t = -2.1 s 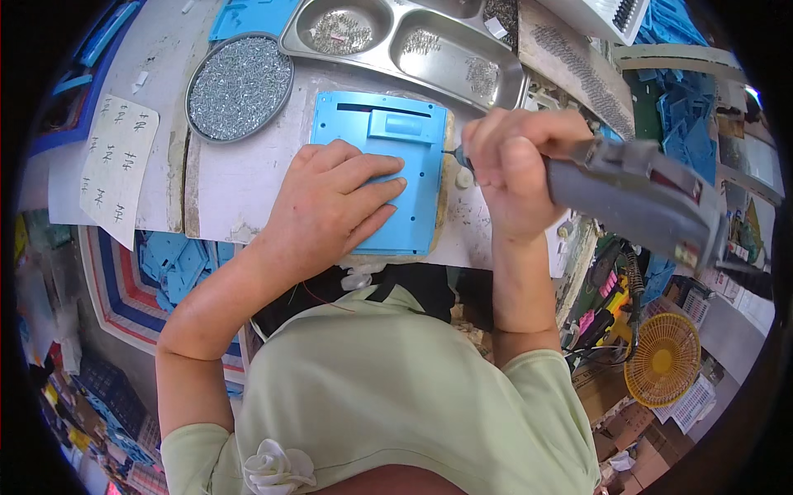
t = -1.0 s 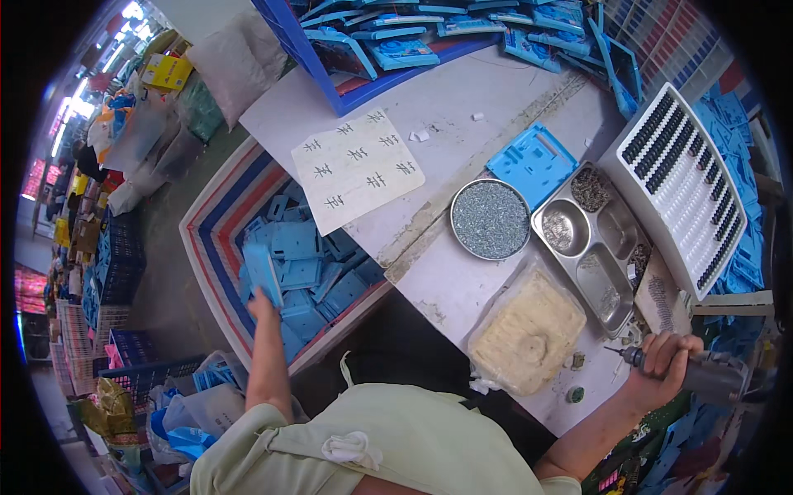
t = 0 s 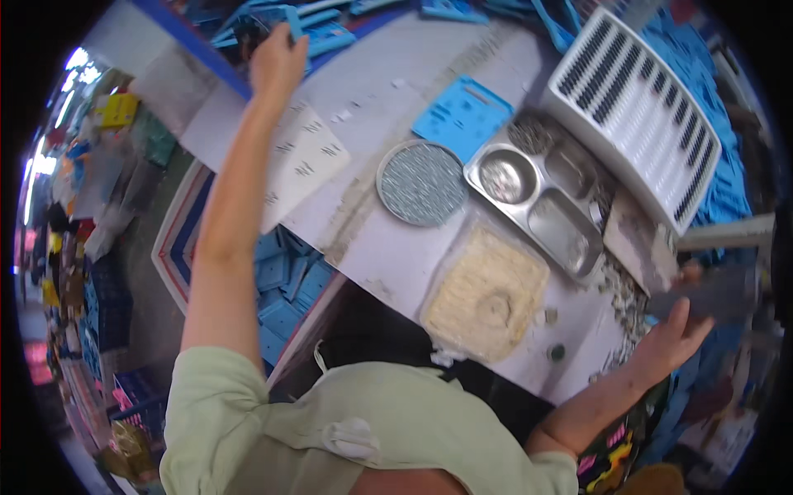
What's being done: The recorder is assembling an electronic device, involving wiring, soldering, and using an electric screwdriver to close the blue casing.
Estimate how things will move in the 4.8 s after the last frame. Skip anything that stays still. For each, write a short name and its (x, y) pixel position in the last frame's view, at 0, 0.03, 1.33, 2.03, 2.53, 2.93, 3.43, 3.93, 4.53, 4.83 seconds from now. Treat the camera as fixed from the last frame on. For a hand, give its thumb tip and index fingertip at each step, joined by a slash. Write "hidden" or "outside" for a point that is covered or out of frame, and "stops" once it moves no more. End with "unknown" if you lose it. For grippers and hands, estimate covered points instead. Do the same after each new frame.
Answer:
grey electric screwdriver: (704, 296) (675, 198) (675, 198) (675, 198) (675, 198) (675, 198) (675, 198) hidden hidden hidden
open blue casing with circuit board: (266, 30) (289, 24) (494, 293) stops
small round black speaker: hidden hidden hidden hidden hidden hidden hidden (524, 325) (491, 331) (491, 332)
left hand: (308, 37)/(297, 39) (326, 42)/(315, 44) (464, 352)/(476, 341) (421, 324)/(420, 323) (422, 340)/(425, 326) (424, 338)/(432, 330) (423, 342)/(430, 333) (420, 335)/(432, 327) (418, 332)/(433, 323) (416, 335)/(425, 325)
right hand: (690, 311)/(704, 296) (697, 317)/(716, 306) (524, 306)/(529, 305) (453, 343)/(460, 325) (433, 341)/(447, 327) (669, 227)/(672, 225) (652, 79)/(657, 73) (534, 332)/(538, 324) (490, 343)/(499, 328) (579, 318)/(590, 308)

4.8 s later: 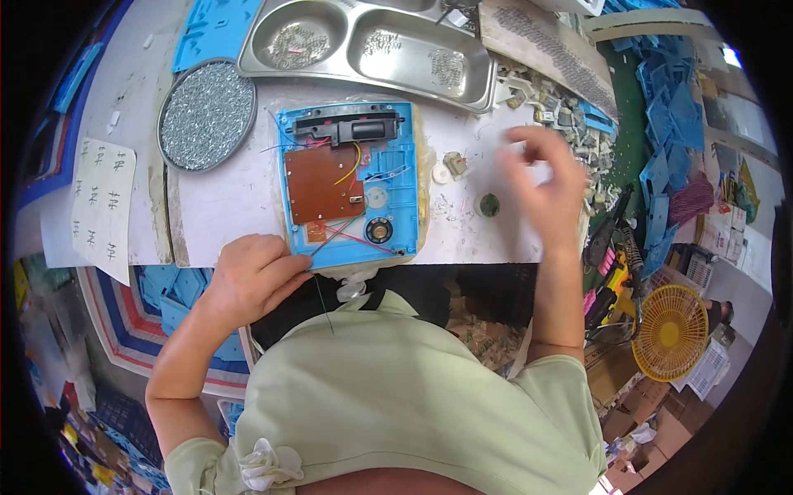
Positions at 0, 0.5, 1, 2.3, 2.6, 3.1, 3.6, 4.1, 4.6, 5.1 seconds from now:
white plastic lever: hidden (552, 155) (556, 169) (429, 299) (485, 245) (421, 201) (400, 200) (390, 199) (406, 199) (406, 199)
left hand: (304, 278)/(303, 264) (419, 62)/(419, 53) (419, 40)/(423, 27) (390, 305)/(402, 296) (395, 184)/(390, 169) (352, 192)/(357, 184) (359, 191)/(357, 184) (360, 193)/(357, 188) (356, 206)/(361, 194) (445, 196)/(443, 162)
right hand: (499, 157)/(509, 138) (545, 161)/(545, 143) (533, 173)/(546, 159) (435, 298)/(425, 267) (492, 257)/(484, 229) (439, 216)/(443, 191) (424, 214)/(421, 193) (407, 210)/(408, 192) (548, 152)/(553, 138) (513, 146)/(527, 128)

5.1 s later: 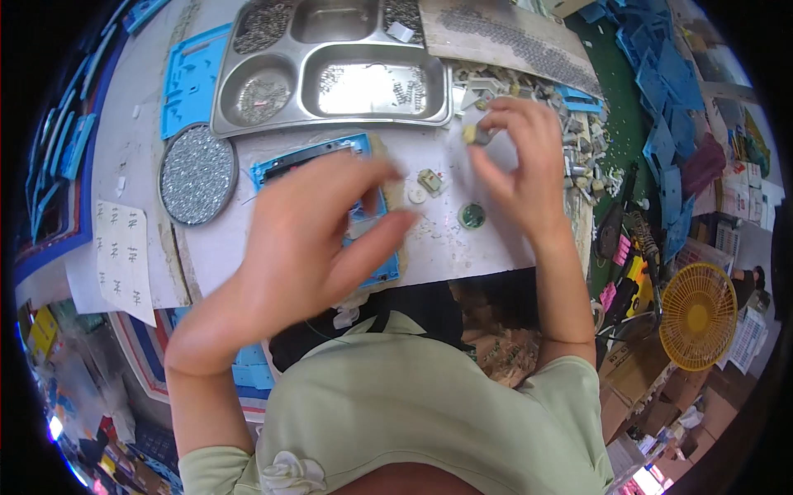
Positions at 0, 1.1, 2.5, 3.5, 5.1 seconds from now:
small grey motor: (477, 134) (552, 219) (410, 249) (381, 279) (363, 190)
left hand: (397, 219)/(388, 187) (486, 30)/(480, 21) (396, 274)/(390, 240) (364, 278)/(357, 269) (294, 222)/(291, 206)
right hand: (478, 148)/(486, 126) (540, 237)/(546, 187) (414, 273)/(397, 224) (395, 288)/(386, 270) (377, 197)/(375, 177)

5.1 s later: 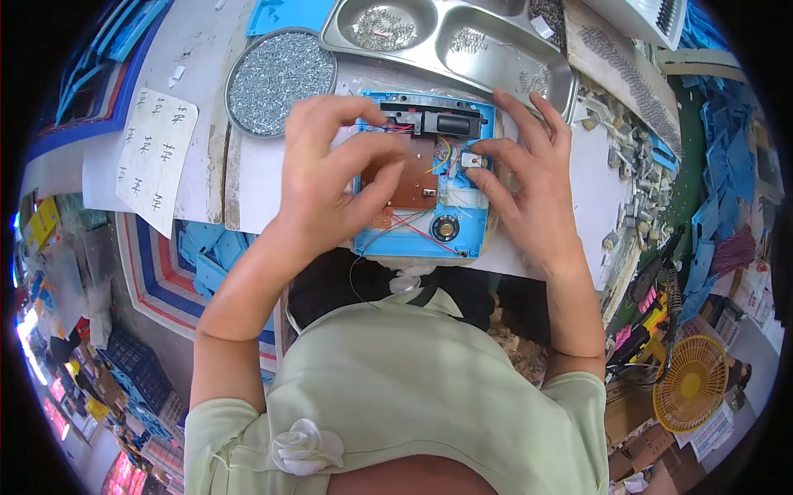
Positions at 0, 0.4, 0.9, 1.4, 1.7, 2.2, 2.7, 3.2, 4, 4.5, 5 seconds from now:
left hand: (390, 166)/(403, 148) (414, 186)/(450, 165) (386, 189)/(406, 167) (419, 175)/(419, 164) (425, 161)/(423, 155) (411, 148)/(420, 134) (430, 163)/(445, 147) (418, 137)/(419, 126) (451, 167)/(467, 149) stops
right hand: (476, 171)/(483, 152) (491, 176)/(495, 151) (432, 164)/(416, 145) (451, 171)/(449, 157) (447, 166)/(444, 147) (457, 177)/(459, 158) (461, 191)/(460, 172) (459, 200)/(453, 178) (476, 169)/(482, 159) (503, 187)/(518, 170) (666, 332)/(666, 324)

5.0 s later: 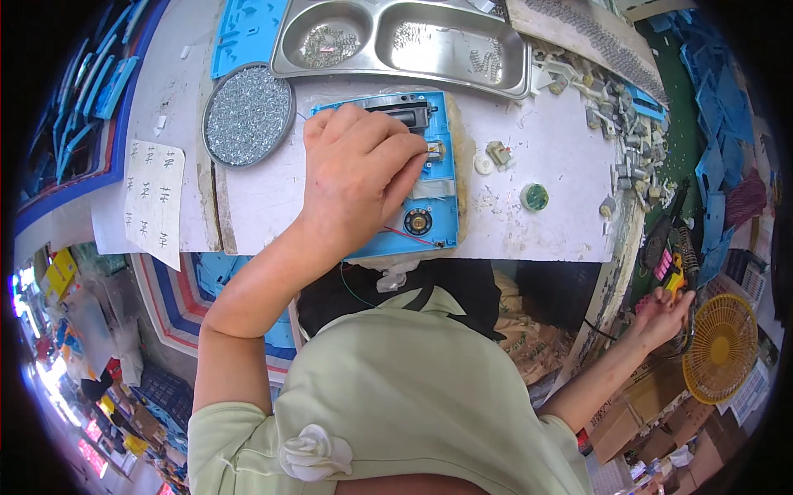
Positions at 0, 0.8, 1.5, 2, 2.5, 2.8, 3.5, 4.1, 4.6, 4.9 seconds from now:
black soldering iron: hidden (597, 245) (511, 219) (504, 217) (511, 220) (514, 217) (525, 216) (528, 215) (517, 229) (510, 232)
right hand: (686, 296)/(686, 288) (587, 254)/(609, 241) (488, 217)/(510, 198) (482, 219)/(502, 202) (489, 219)/(511, 203) (493, 216)/(515, 201) (503, 215)/(528, 200) (505, 213)/(532, 196) (496, 229)/(519, 214) (487, 234)/(510, 217)

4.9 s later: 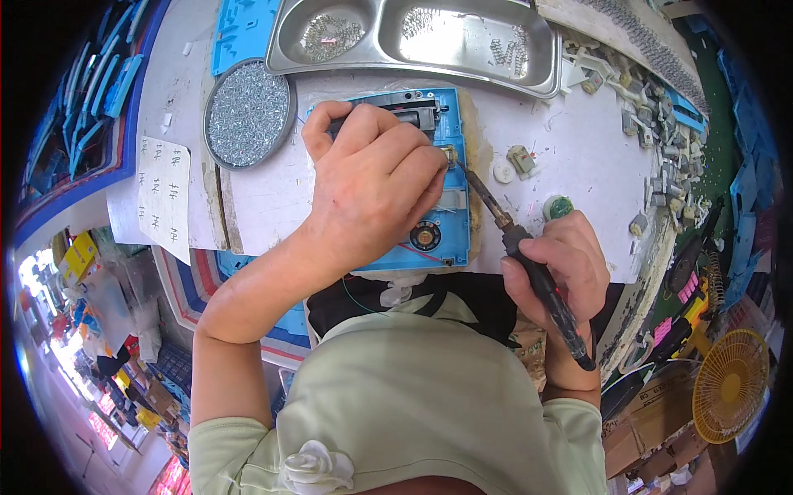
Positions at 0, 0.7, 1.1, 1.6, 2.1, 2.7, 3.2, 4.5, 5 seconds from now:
black soldering iron: (527, 255) (527, 257) (527, 256) (532, 252) (561, 234) (563, 231) (556, 240) (464, 115) (462, 121)
left hand: (428, 167)/(437, 163) (429, 167)/(436, 162) (428, 166)/(437, 162) (424, 172)/(438, 159) (315, 142)/(308, 107) (319, 157)/(322, 153) (380, 193)/(399, 172) (403, 156)/(406, 154) (399, 159)/(399, 152)
right hand: (502, 253)/(527, 240) (502, 252)/(526, 241) (503, 250)/(527, 240) (510, 248)/(534, 237) (538, 235)/(568, 220) (541, 231)/(568, 215) (530, 239)/(564, 225) (426, 135)/(437, 66) (418, 148)/(432, 75)

